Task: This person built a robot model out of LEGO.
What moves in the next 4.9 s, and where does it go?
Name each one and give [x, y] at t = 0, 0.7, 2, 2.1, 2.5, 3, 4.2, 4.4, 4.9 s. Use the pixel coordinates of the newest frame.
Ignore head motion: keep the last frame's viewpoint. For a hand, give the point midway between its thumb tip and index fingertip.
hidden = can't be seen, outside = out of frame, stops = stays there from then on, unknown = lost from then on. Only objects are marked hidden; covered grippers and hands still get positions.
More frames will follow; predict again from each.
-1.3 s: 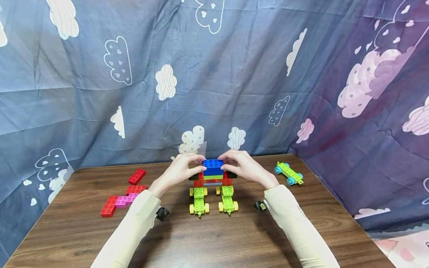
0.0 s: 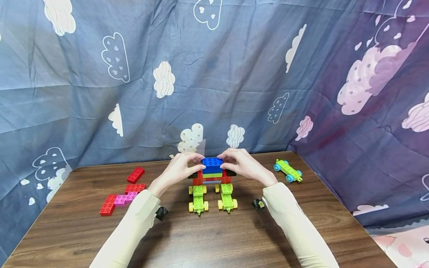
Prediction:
red 2x4 building brick: [135, 175] [135, 175] [135, 175] [135, 175] [135, 175] [135, 175] [138, 173] [138, 172] [147, 160]
left hand: [212, 164] [212, 164] [203, 163] [200, 162] [179, 157] [154, 162] [144, 174] [144, 171] [154, 159]

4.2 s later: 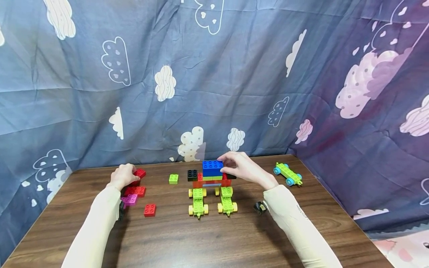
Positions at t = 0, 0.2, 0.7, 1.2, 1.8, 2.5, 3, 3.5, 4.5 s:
red 2x4 building brick: [138, 176] [138, 174] [148, 162] [159, 159] [184, 158] [199, 160] [201, 161] stops
left hand: [144, 177] [144, 173] [154, 161] [167, 158] [191, 157] [206, 160] [208, 161] [209, 162] [212, 162]

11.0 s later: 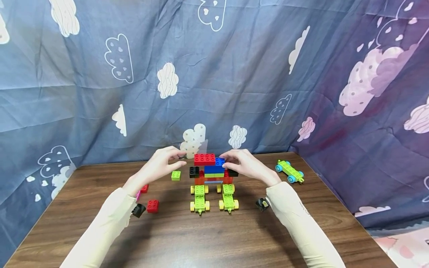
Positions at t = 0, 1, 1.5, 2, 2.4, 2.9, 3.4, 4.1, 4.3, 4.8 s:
red 2x4 building brick: hidden [139, 191] [141, 187] [143, 183] [145, 181] [147, 180] [149, 179] [154, 165] [158, 161] [168, 152]
left hand: [192, 160] [154, 186] [158, 183] [150, 181] [148, 180] [149, 182] [151, 180] [155, 167] [159, 163] [168, 153]

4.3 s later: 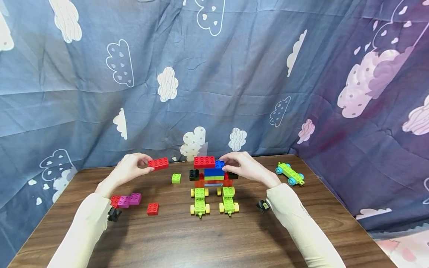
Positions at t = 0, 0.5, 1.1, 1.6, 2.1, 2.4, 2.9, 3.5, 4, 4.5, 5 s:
red 2x4 building brick: [158, 164] [168, 155] [181, 148] [195, 147] [207, 151] [212, 151] [223, 155] [226, 159] stops
left hand: [159, 165] [168, 156] [181, 150] [196, 148] [207, 152] [213, 151] [222, 155] [225, 159] [225, 161] [220, 162] [215, 161]
right hand: [227, 165] [228, 166] [229, 166] [229, 166] [231, 166] [233, 166] [239, 162] [238, 160] [238, 162] [237, 162] [233, 162]

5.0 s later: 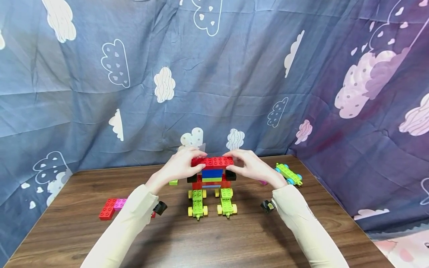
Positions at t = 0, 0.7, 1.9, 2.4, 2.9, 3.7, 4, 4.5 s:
left hand: [213, 162] [209, 163] [210, 163] [211, 163] [212, 164] [211, 164] [209, 163] [178, 165]

